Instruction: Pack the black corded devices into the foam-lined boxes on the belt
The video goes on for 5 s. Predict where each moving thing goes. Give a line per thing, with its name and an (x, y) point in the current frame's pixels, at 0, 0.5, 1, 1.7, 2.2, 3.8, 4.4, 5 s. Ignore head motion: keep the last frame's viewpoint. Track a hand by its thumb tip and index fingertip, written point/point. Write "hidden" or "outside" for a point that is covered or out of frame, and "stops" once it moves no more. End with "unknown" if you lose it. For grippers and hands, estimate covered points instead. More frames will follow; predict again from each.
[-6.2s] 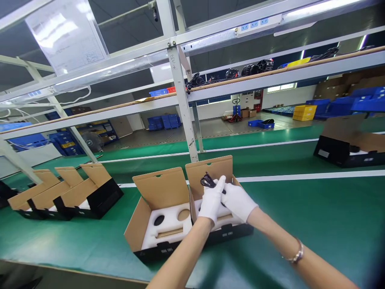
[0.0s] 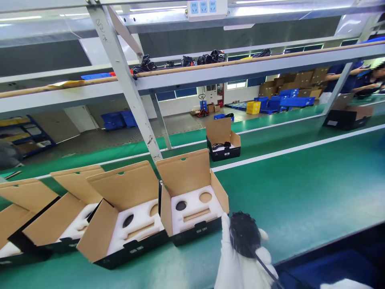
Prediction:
black round corded device: (244, 234) (243, 243) (259, 255) (290, 264) (272, 248) (191, 203) (187, 191) (195, 193)
left hand: (222, 215)/(255, 230) (222, 216)/(251, 230) (286, 282)/(246, 232) (270, 278)/(236, 226) (248, 246)/(235, 228) unknown

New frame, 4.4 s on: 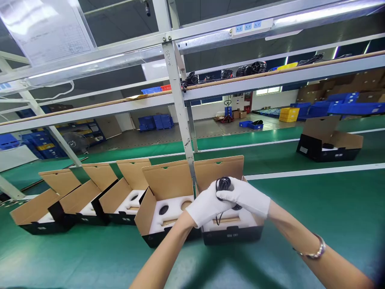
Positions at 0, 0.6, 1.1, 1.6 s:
black round corded device: (225, 191) (231, 195) (233, 200) (219, 202)
left hand: (230, 197)/(230, 189) (220, 181)/(208, 177) (221, 192)/(216, 191) (216, 205)/(211, 201)
right hand: (219, 194)/(218, 184) (227, 185)/(229, 187) (233, 191)/(233, 195) (215, 194)/(217, 191)

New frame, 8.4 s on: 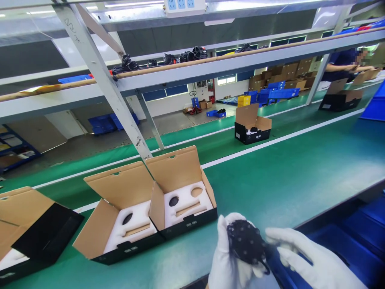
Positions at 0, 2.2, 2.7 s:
black round corded device: (245, 241) (164, 177) (193, 189)
left hand: (222, 219)/(241, 221) (142, 206)/(146, 189) unknown
right hand: (278, 249)/(267, 231) (161, 192)/(159, 167) (189, 189)/(193, 184)

